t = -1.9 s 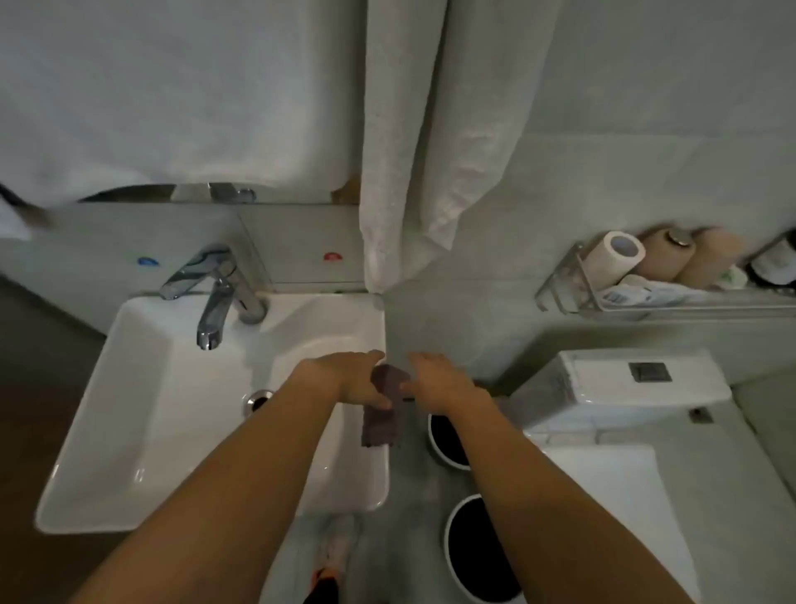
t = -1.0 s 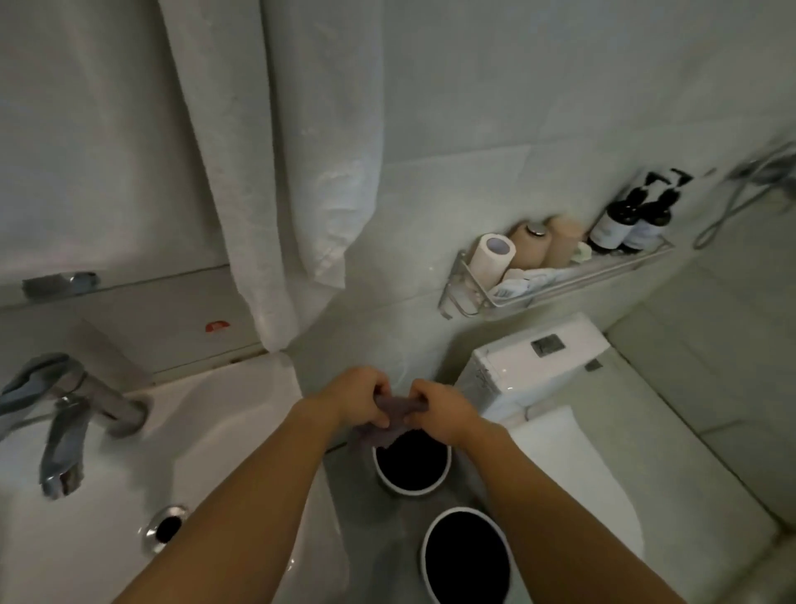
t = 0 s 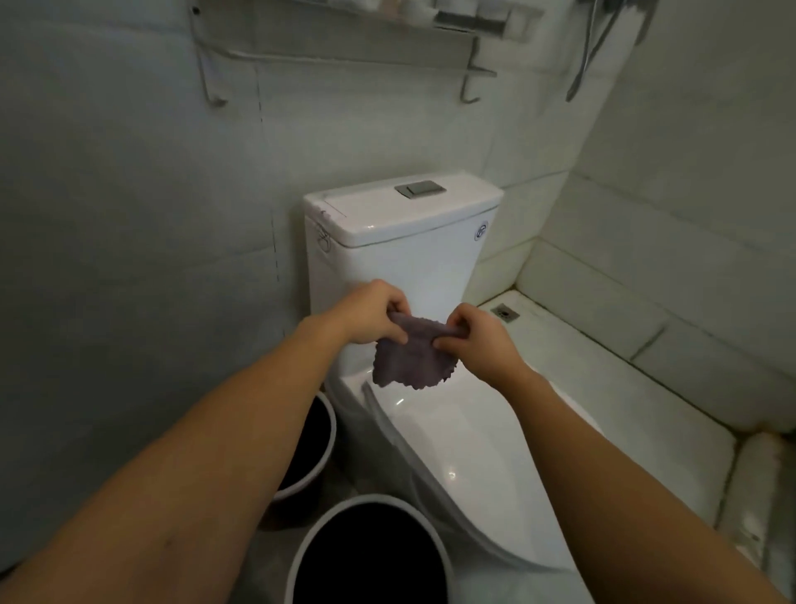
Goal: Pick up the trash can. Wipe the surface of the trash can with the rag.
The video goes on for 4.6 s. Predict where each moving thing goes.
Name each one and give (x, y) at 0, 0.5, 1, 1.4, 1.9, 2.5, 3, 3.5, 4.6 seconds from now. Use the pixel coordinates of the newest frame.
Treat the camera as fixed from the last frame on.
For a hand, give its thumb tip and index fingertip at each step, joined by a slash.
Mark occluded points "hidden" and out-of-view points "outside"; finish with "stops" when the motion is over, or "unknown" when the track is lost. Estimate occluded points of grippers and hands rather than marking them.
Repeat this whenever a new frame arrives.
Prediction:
purple rag: (415, 352) (453, 400) (489, 499) (447, 542) (451, 555) (456, 599) (470, 585) (578, 477) (585, 273)
black trash can with white rim and white marks: (371, 558) (371, 558) (371, 558) (371, 558) (371, 558) (362, 584) outside (403, 508) (480, 353)
left hand: (402, 342)/(404, 324) (418, 379)/(445, 363) (470, 457)/(507, 460) (421, 495)/(437, 467) outside outside outside (421, 488)/(467, 470) (528, 254)/(561, 256)
right hand: (440, 344)/(452, 336) (503, 383)/(491, 381) (505, 433)/(491, 443) (458, 481)/(421, 480) (432, 547)/(442, 547) (444, 601)/(457, 585) (455, 589)/(472, 567) (559, 485)/(573, 451) (584, 280)/(591, 254)

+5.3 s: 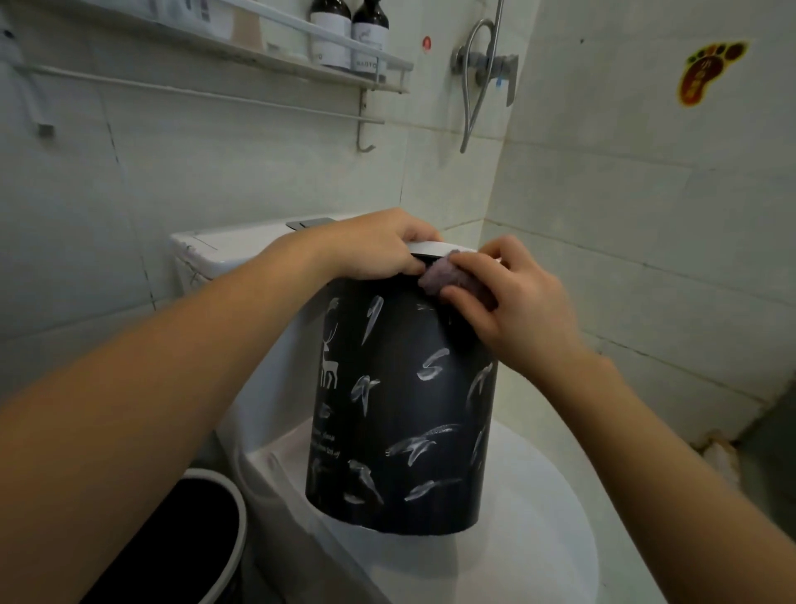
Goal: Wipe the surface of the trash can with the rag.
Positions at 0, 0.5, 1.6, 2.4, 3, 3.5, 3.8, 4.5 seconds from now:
purple rag: (450, 278) (446, 283) (457, 306) (427, 364) (432, 343) (435, 365) (412, 433) (408, 422)
left hand: (419, 272)/(441, 269) (421, 272)/(447, 264) (420, 280)/(440, 268) (428, 275)/(448, 260) (429, 271)/(445, 261) (428, 269)/(447, 257) stops
right hand: (448, 283)/(454, 256) (442, 291)/(448, 267) (450, 316)/(457, 285) (430, 374)/(427, 342) (437, 352)/(436, 322) (441, 375)/(441, 341) (419, 450)/(414, 416) (417, 436)/(415, 402)

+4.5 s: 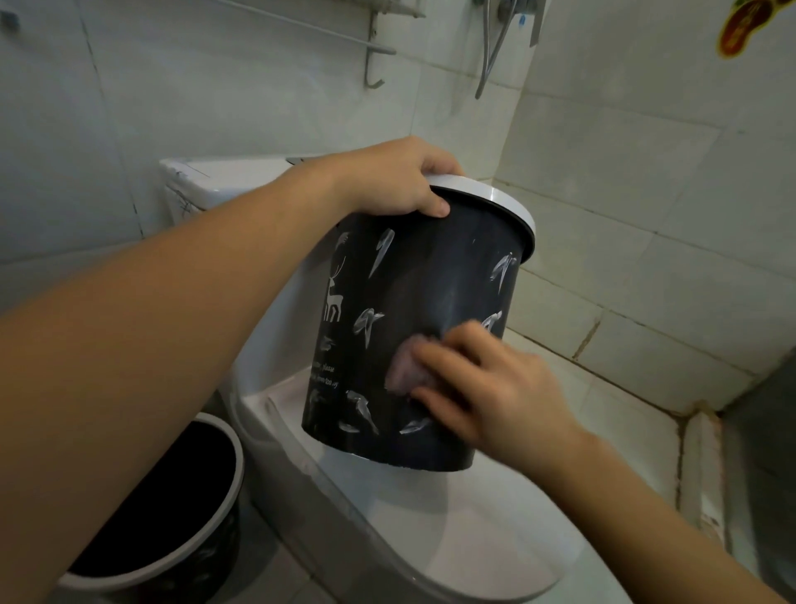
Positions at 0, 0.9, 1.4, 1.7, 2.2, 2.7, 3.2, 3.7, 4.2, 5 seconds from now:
purple rag: (412, 366) (395, 418) (416, 409) (445, 379) (446, 390) (406, 411) (389, 410) (417, 445) (435, 435) (486, 276)
left hand: (442, 208)/(465, 195) (441, 208)/(465, 197) (439, 208)/(463, 196) (440, 210)/(460, 198) (439, 209)/(462, 196) (440, 207)/(463, 194) (440, 207)/(465, 194) (439, 209)/(460, 198) (428, 205)/(450, 195) (434, 210)/(430, 210)
right hand: (421, 380)/(421, 347) (404, 433)/(398, 406) (424, 424)/(423, 380) (447, 399)/(457, 363) (451, 407)/(457, 371) (418, 423)/(413, 393) (403, 418)/(390, 394) (430, 451)/(419, 423) (445, 445)/(437, 410) (491, 287)/(495, 254)

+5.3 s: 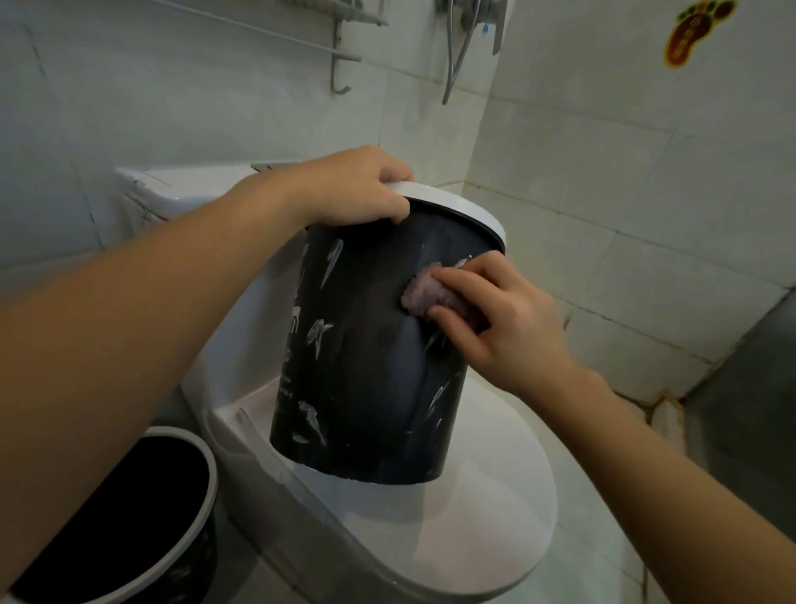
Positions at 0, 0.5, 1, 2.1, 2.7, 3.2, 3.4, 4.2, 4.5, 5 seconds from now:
purple rag: (432, 294) (478, 249) (473, 245) (433, 283) (420, 303) (410, 324) (420, 307) (388, 437) (401, 382) (406, 427)
black trash can with white rim and white marks: (379, 338) (382, 340) (383, 339) (385, 332) (382, 329) (382, 328) (381, 328) (383, 325) (383, 325) (389, 324)
left hand: (403, 215)/(395, 216) (406, 218)/(407, 218) (421, 223)/(408, 210) (410, 230)/(456, 185) (404, 229)/(448, 187) (402, 230)/(448, 187) (411, 233)/(453, 189) (399, 226)/(442, 185) (399, 229)/(441, 189) (381, 222)/(419, 191)
right hand: (437, 301)/(439, 268) (477, 254)/(483, 234) (471, 250)/(479, 229) (435, 291)/(437, 261) (437, 315)/(430, 281) (426, 336)/(419, 303) (428, 326)/(431, 294) (401, 446)/(389, 430) (419, 395)/(409, 373) (420, 434)/(407, 412)

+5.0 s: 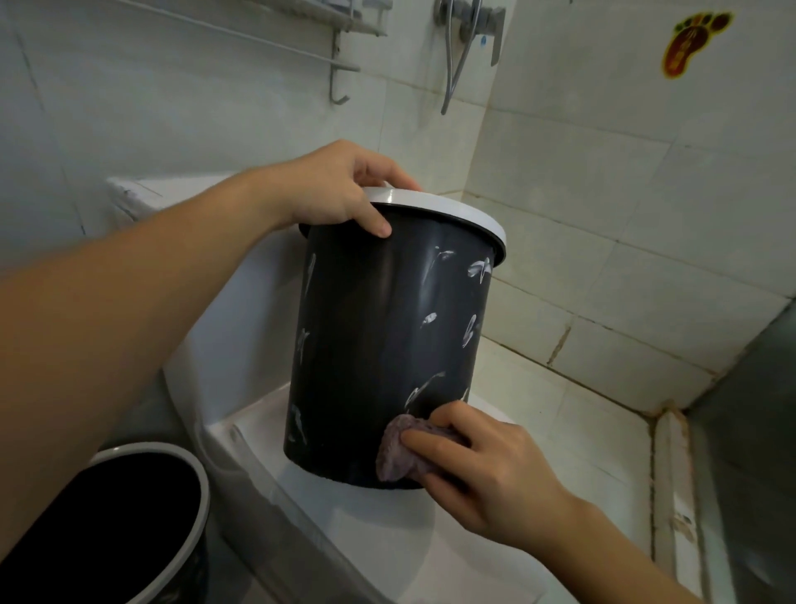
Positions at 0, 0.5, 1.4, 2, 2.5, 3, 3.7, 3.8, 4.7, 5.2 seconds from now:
purple rag: (405, 450) (425, 379) (408, 359) (411, 267) (417, 324) (418, 386) (428, 393) (415, 426) (426, 468) (423, 462)
left hand: (380, 234)/(418, 202) (399, 252)/(437, 202) (386, 255)/(422, 204) (386, 256)/(422, 205) (387, 255)/(422, 205) (385, 256)/(421, 204) (392, 255)/(425, 205) (391, 255)/(424, 205) (413, 258)/(448, 197) (419, 264)/(459, 193)
right hand: (420, 457)/(406, 433) (431, 391)/(434, 353) (423, 368)/(415, 333) (423, 273)/(421, 243) (433, 332)/(425, 299) (432, 396)/(427, 357) (443, 404)/(442, 370) (434, 436)/(424, 406) (435, 478)/(428, 438) (439, 473)/(431, 437)

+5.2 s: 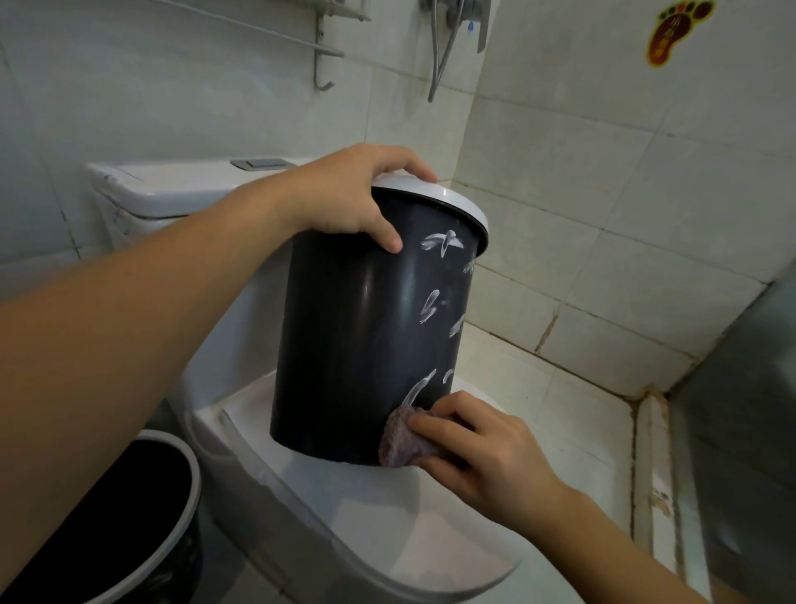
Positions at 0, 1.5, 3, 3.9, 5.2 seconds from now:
purple rag: (404, 437) (434, 249) (449, 250) (446, 254) (409, 247)
black trash can with white rim and white marks: (372, 324) (367, 332) (363, 335) (361, 335) (354, 335)
left hand: (399, 248)/(437, 177) (395, 248)/(437, 184) (382, 250)/(424, 189) (396, 244)/(430, 183) (385, 237)/(402, 184)
right hand: (419, 447)/(412, 414) (437, 254)/(442, 231) (454, 258)/(458, 234) (450, 261)/(455, 235) (431, 257)/(418, 223)

